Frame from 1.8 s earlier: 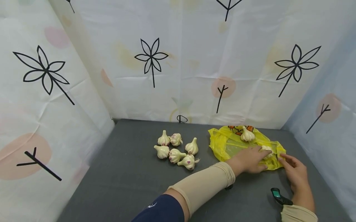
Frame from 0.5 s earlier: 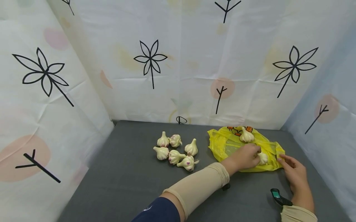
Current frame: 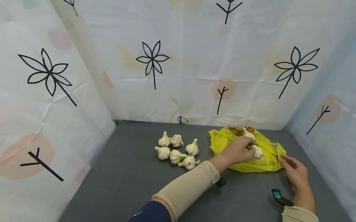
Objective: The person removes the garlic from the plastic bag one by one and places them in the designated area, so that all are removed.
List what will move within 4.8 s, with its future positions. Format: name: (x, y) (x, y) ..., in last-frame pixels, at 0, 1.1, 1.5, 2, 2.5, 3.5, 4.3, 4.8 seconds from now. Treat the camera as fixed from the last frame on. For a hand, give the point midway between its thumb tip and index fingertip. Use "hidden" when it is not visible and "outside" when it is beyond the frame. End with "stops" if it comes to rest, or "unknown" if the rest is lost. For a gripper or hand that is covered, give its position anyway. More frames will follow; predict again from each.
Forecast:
white garlic bulb: (257, 152) (208, 147) (187, 144) (173, 139) (156, 135) (150, 139) (153, 138) (153, 138)
left hand: (255, 149) (203, 143) (181, 140) (165, 135) (147, 132) (143, 137) (143, 135) (140, 133)

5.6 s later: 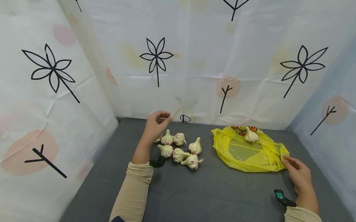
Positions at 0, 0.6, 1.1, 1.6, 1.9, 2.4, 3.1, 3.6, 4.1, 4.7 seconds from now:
white garlic bulb: (251, 136) (251, 136) (251, 136) (251, 136) (253, 137) (253, 136) (253, 138) (253, 141) (253, 143) (252, 140)
left hand: (170, 117) (215, 114) (238, 121) (250, 126) (254, 132) (256, 134) (257, 138) (251, 141) (249, 141) (248, 137)

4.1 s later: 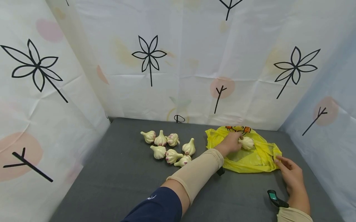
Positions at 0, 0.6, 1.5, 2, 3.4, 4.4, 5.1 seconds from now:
white garlic bulb: (247, 143) (246, 141) (234, 134) (207, 133) (141, 134) (143, 144) (146, 148)
left hand: (243, 142) (242, 137) (229, 131) (200, 131) (132, 134) (136, 143) (139, 145)

